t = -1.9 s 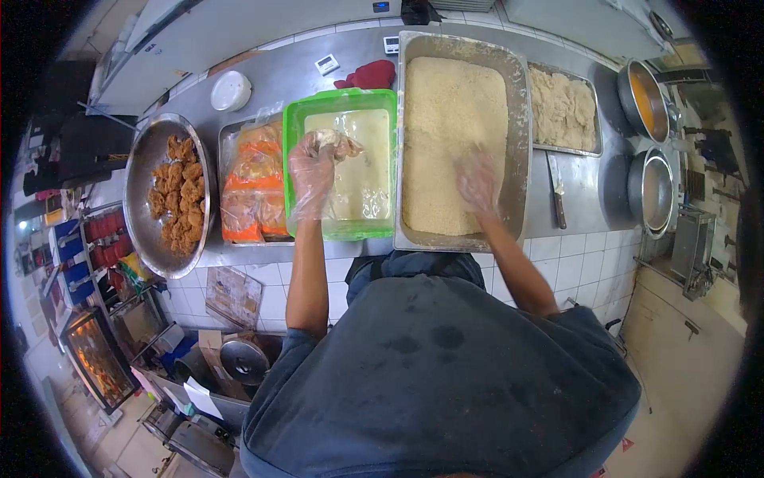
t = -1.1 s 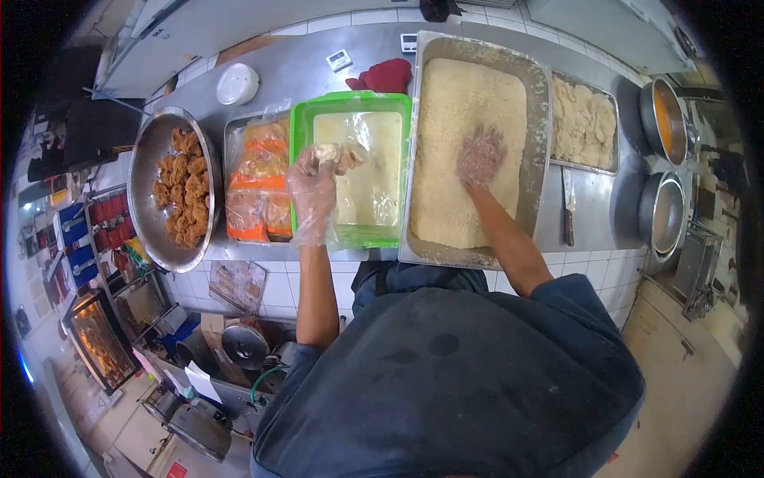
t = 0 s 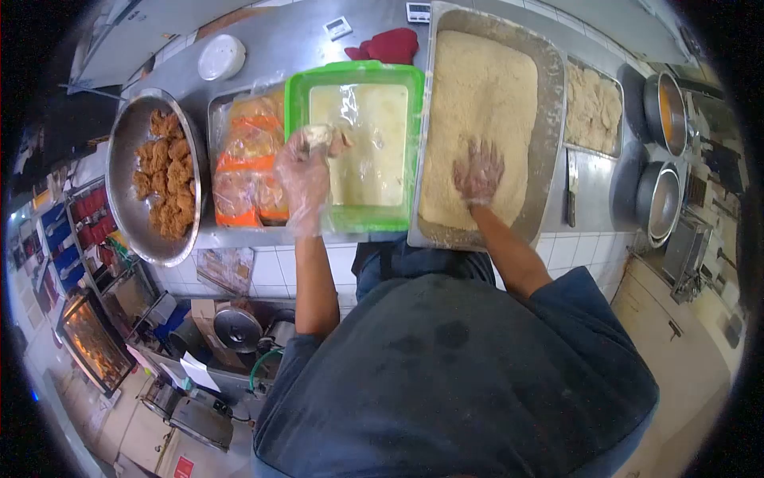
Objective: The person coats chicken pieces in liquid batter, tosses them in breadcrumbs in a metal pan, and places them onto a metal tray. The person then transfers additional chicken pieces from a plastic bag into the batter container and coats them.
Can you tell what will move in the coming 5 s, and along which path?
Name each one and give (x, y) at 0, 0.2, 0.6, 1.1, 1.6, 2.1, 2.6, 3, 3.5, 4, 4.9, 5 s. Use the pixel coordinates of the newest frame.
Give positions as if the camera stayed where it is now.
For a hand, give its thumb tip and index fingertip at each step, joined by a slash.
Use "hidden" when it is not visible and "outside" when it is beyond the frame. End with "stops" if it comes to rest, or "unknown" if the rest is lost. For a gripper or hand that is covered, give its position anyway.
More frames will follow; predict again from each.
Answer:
breaded chicken piece: hidden hidden hidden (473, 155) (501, 151) (505, 130) (617, 128) (593, 107) (616, 147) hidden hidden hidden
coated chicken piece: (326, 140) (330, 144) (332, 133) (340, 138) (335, 135) (324, 134) (330, 134) (386, 121) (486, 66) (471, 111) stops
left hand: (326, 143)/(329, 133) (327, 148)/(330, 137) (327, 147)/(330, 138) (330, 160)/(331, 155) (325, 161)/(327, 153) (323, 149)/(326, 143) (351, 140)/(347, 128) (425, 126)/(420, 116) (545, 86)/(542, 88) (448, 191)/(441, 184) (344, 187)/(337, 180) (342, 184)/(336, 178)
right hand: (460, 161)/(474, 140) (468, 130)/(486, 117) (467, 131)/(481, 125) (459, 163)/(466, 146) (514, 162)/(508, 142) (517, 149)/(516, 125) (623, 141)/(627, 120) (597, 108)/(600, 92) (622, 149)/(620, 129) (504, 162)/(518, 148) (450, 180)/(446, 165) (460, 173)/(459, 155)

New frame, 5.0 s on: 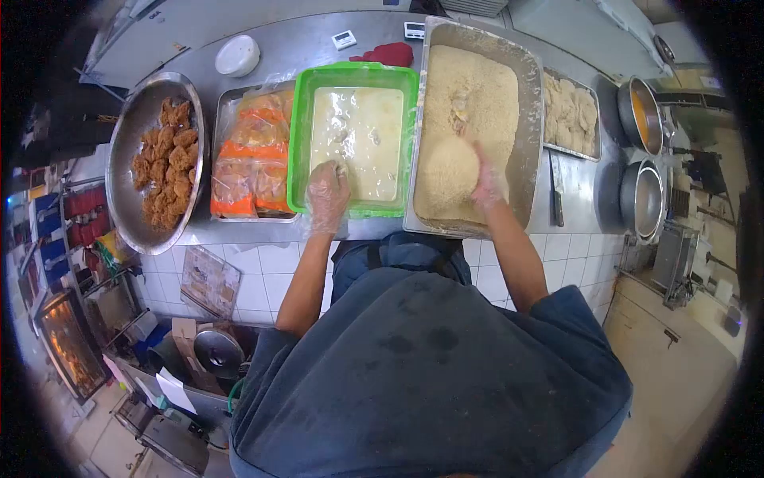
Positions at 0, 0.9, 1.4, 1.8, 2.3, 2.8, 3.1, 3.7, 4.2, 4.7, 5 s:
coated chicken piece: (460, 114) hidden hidden hidden hidden hidden hidden hidden (466, 152) (495, 131) (511, 120)
right hand: (452, 166)/(450, 152) (430, 170)/(421, 176) (465, 77)/(484, 79) (458, 132)/(472, 119) (464, 124)/(480, 110) (457, 140)/(471, 123) (467, 128)/(480, 115) (458, 133)/(476, 130) (463, 162)/(465, 140) (500, 143)/(502, 126) (521, 131)/(526, 111)

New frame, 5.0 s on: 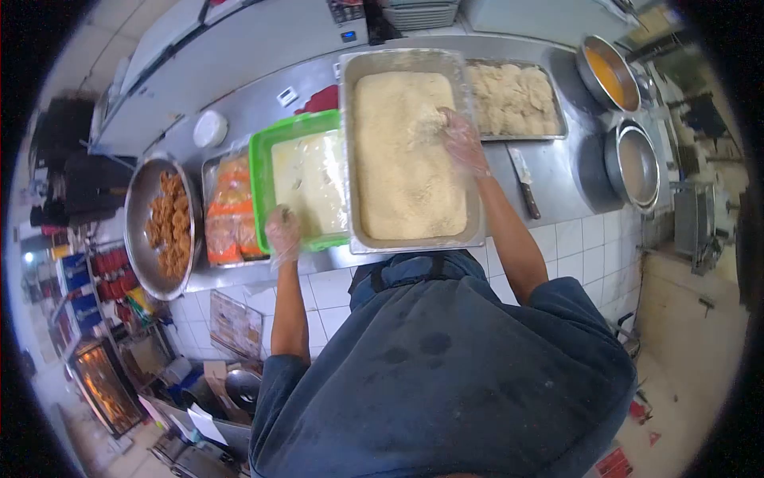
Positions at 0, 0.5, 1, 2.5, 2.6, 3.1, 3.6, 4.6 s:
coated chicken piece: (427, 127) (549, 109) (532, 117) (532, 117) (532, 117) (532, 117) (532, 117) hidden
kitchen knife with dark handle: (523, 182) (523, 182) (523, 182) (523, 182) (523, 182) (523, 182) (523, 182) (507, 195)
left hand: (289, 214)/(288, 208) (294, 205)/(293, 203) (301, 192)/(294, 188) (320, 198)/(320, 190) (313, 191)/(311, 185) (297, 195)/(299, 191) (303, 207)/(304, 197) (324, 195)/(325, 186)
right hand: (437, 135)/(438, 112) (555, 101)/(554, 90) (530, 100)/(525, 90) (439, 191)/(446, 173) (445, 193)/(453, 170) (428, 188)/(431, 184) (497, 177)/(504, 164) (513, 221)/(522, 208)

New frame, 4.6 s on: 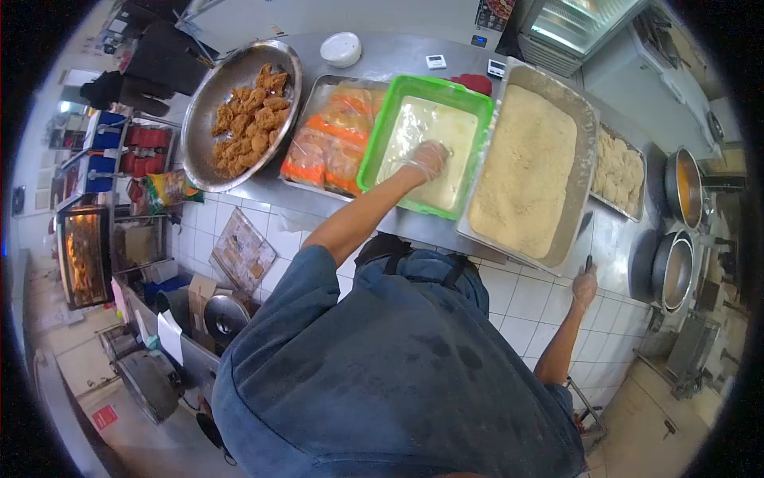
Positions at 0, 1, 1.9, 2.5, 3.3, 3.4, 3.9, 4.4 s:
kitchen knife with dark handle: (586, 245) (554, 274) (466, 180) (358, 141) (365, 92) (364, 87) (359, 73) (401, 53)
clear plastic chicken bag with orange print: (351, 105) (358, 100) (339, 95) (340, 97) (345, 95) (343, 97) (341, 95) (336, 96)
left hand: (437, 165)/(441, 159) (366, 82)/(366, 78) (346, 65)/(352, 57) (348, 57)/(350, 59) (344, 68)/(347, 76) (338, 64)/(343, 71) (336, 77)/(342, 86) (298, 88)/(309, 90)
right hand: (583, 269)/(593, 262) (517, 287)/(537, 293) (449, 212)/(471, 191) (362, 165)/(359, 146) (366, 103)/(368, 97) (370, 101)/(372, 99) (372, 87)/(374, 78) (407, 60)/(414, 56)

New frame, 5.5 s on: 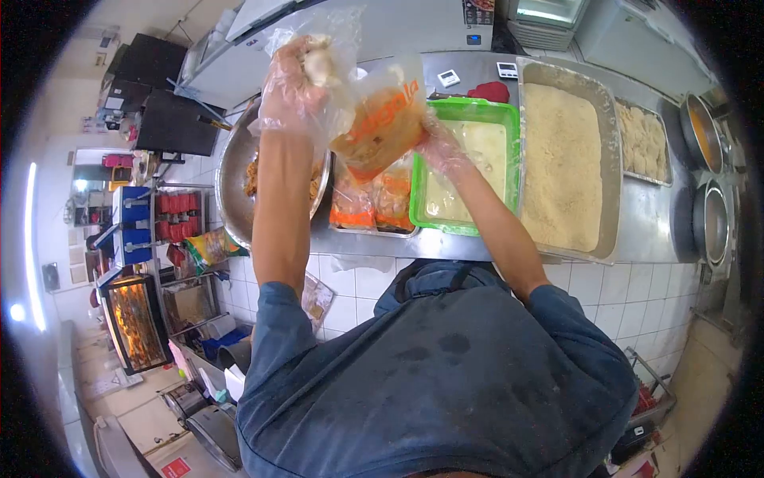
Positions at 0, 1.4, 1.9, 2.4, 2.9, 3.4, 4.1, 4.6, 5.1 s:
clear plastic chicken bag with orange print: (376, 119) (360, 156) (351, 164) (339, 158) (357, 157) (358, 159) (351, 170) (352, 161) (340, 168)
small handful of marinated chicken pieces: hidden hidden hidden (326, 158) (422, 160) (446, 169) (385, 188) stops
left hand: (311, 37)/(315, 44) (343, 112)/(336, 111) (337, 137)/(336, 132) (317, 130)/(317, 128) (335, 133)/(334, 131) (333, 136)/(332, 131) (349, 141)/(348, 137) (327, 130)/(330, 131) (315, 127)/(315, 121)
right hand: (422, 111)/(403, 101) (369, 155)/(368, 152) (365, 174)/(363, 171) (368, 157)/(356, 144) (443, 169)/(440, 156) (462, 158)/(470, 149) (367, 173)/(364, 164) (385, 157)/(384, 153) (354, 159)/(362, 152)

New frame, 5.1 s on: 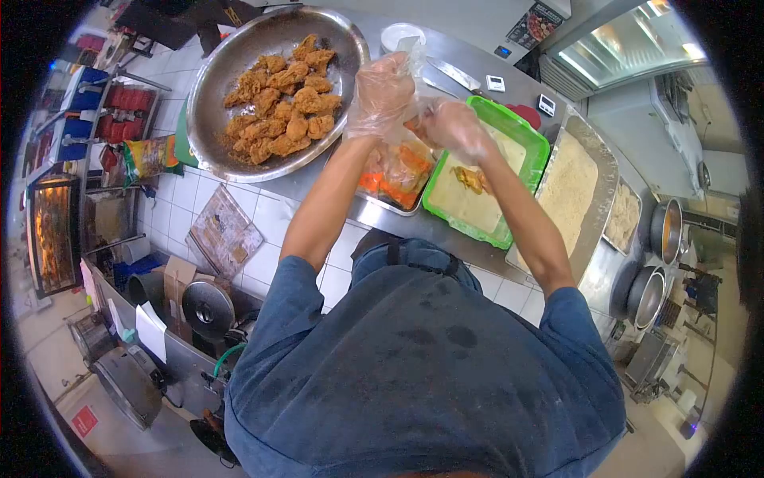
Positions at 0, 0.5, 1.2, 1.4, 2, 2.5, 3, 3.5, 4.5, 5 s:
clear plastic chicken bag with orange print: (408, 125) (425, 141) (426, 136) (425, 135) (418, 134) (401, 128) (405, 109) (402, 108) (413, 105) (416, 127)
large handful of marinated chicken pieces: (427, 122) (460, 134) (503, 160) (492, 162) (496, 148) stops
handful of marinated chicken pieces: hidden hidden hidden hidden hidden hidden hidden hidden (492, 114) (508, 148)
left hand: (406, 69)/(406, 62) (417, 75)/(418, 75) (423, 72)/(421, 75) (414, 77)/(415, 78) (410, 86)/(410, 84) (403, 72)/(403, 75) (418, 68)/(414, 68) (405, 61)/(401, 59) (401, 52)/(405, 49) (401, 113)/(386, 91)
right hand: (423, 124)/(427, 119) (465, 140)/(453, 122) (513, 155)/(508, 140) (498, 159)/(493, 156) (482, 143)/(483, 128) (391, 135)/(390, 130) (395, 119)/(392, 113) (395, 126)/(391, 122) (480, 122)/(483, 105) (504, 153)/(513, 140)

